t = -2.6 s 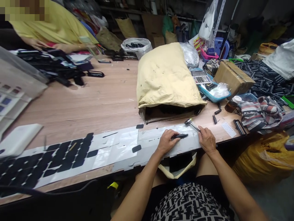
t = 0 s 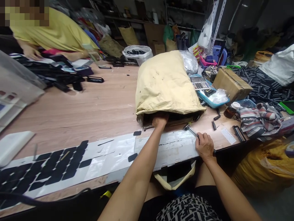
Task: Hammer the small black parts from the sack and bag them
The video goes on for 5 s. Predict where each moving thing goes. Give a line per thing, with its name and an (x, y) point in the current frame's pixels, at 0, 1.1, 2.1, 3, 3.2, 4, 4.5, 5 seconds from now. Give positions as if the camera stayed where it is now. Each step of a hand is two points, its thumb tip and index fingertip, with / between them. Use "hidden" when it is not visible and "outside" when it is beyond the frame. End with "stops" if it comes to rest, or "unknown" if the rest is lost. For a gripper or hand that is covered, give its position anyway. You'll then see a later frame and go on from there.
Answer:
small metal hammer: (194, 133) (193, 134) (191, 139) (196, 133) (196, 132) (195, 132) (196, 134) (190, 150)
small black part: hidden hidden hidden hidden hidden (170, 140) (177, 144) (176, 144)
left hand: (170, 114)/(166, 116) (177, 144)/(177, 141) (176, 145)/(177, 141) (176, 181)/(180, 173) (170, 141)/(171, 136) (171, 142)/(171, 138) (177, 146)/(178, 142) (177, 146)/(178, 143)
right hand: (198, 138)/(198, 134) (199, 142)/(196, 136) (198, 145)/(195, 140) (200, 139)/(200, 134) (201, 139)/(200, 134) (200, 139)/(199, 134) (201, 139)/(200, 135) (196, 156)/(193, 152)

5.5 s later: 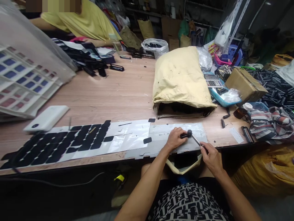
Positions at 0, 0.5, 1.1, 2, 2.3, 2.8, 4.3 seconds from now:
small metal hammer: (197, 141) (204, 126) (204, 127) (204, 127) (204, 126) (205, 131) (205, 126)
small black part: (185, 136) (186, 137) (185, 159) hidden hidden hidden hidden
left hand: (185, 138)/(187, 135) (185, 138)/(187, 135) (186, 163)/(189, 157) (177, 115)/(174, 114) (186, 137)/(188, 134) stops
right hand: (201, 147)/(199, 143) (208, 131)/(208, 127) (208, 132)/(208, 128) (208, 133)/(208, 129) (208, 133)/(208, 129) (209, 137)/(207, 132) (209, 131)/(208, 127)

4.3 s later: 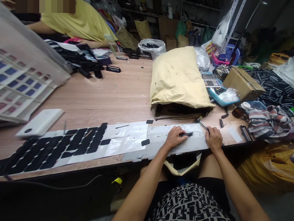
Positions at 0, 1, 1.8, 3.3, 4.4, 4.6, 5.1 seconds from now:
small metal hammer: (204, 126) (203, 127) (204, 126) (193, 142) (202, 127) stops
small black part: hidden hidden (185, 136) (183, 134) (185, 159) hidden hidden
left hand: (187, 136)/(186, 134) (174, 117)/(173, 111) (187, 138)/(187, 134) (186, 136)/(186, 135) (185, 161)/(186, 158) (186, 165)/(188, 157) (181, 108)/(177, 109)
right hand: (208, 131)/(207, 127) (207, 132)/(207, 128) (207, 132)/(207, 129) (199, 147)/(195, 143) (206, 132)/(206, 128) stops

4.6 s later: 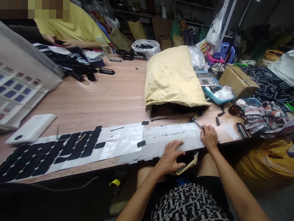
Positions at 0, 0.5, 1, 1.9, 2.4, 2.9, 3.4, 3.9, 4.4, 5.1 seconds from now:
small metal hammer: (199, 125) (199, 125) (199, 125) (198, 131) (193, 139) (196, 130) (200, 125) stops
small black part: hidden hidden (180, 133) (182, 134) (180, 134) (182, 133) (182, 136) (183, 155) hidden hidden
left hand: (184, 163)/(185, 156) (176, 107)/(173, 108) (180, 134)/(179, 132) (181, 136)/(181, 133) (181, 136)/(181, 133) (181, 136)/(181, 133) (183, 137)/(182, 136) (182, 157)/(183, 154) (176, 120)/(174, 121) (174, 123)/(173, 122)
right hand: (203, 130)/(203, 126) (203, 130)/(203, 127) (203, 130)/(203, 127) (203, 137)/(200, 132) (198, 145)/(194, 141) (202, 136)/(200, 132) (204, 130)/(204, 126) stops

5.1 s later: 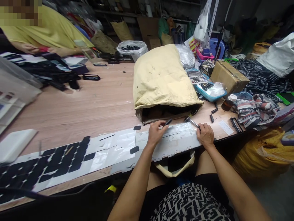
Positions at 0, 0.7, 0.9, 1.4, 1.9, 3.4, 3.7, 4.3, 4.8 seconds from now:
small metal hammer: (194, 124) (195, 124) (192, 129) (187, 137) (189, 130) (193, 122) stops
small black part: (166, 124) (175, 134) (175, 134) (175, 134) (175, 134) hidden hidden hidden hidden
left hand: (167, 125)/(166, 123) (176, 136)/(176, 133) (175, 136)/(176, 133) (175, 136)/(176, 133) (175, 136)/(175, 133) (166, 115)/(163, 113) (166, 112)/(163, 112) (176, 137)/(176, 134) (176, 136)/(176, 134)
right hand: (199, 129)/(199, 126) (200, 128)/(198, 125) (198, 134)/(195, 131) (193, 141)/(190, 139) (195, 135)/(193, 132) (196, 127)/(197, 125) (196, 127)/(197, 125) (196, 127)/(197, 125) (199, 128)/(197, 124)

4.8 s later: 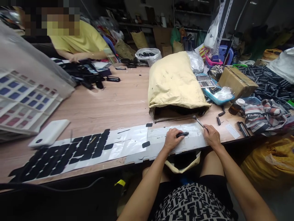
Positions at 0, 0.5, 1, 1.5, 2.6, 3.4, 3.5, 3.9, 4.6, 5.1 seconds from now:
small metal hammer: (201, 125) (197, 138) (192, 140) (203, 126) stops
left hand: (183, 136)/(183, 133) (183, 136)/(183, 133) (183, 136)/(184, 133) (183, 134)/(184, 133) (187, 164)/(187, 162) unknown
right hand: (206, 129)/(203, 126) (202, 143)/(198, 140) (198, 145)/(194, 142) (208, 129)/(206, 126) stops

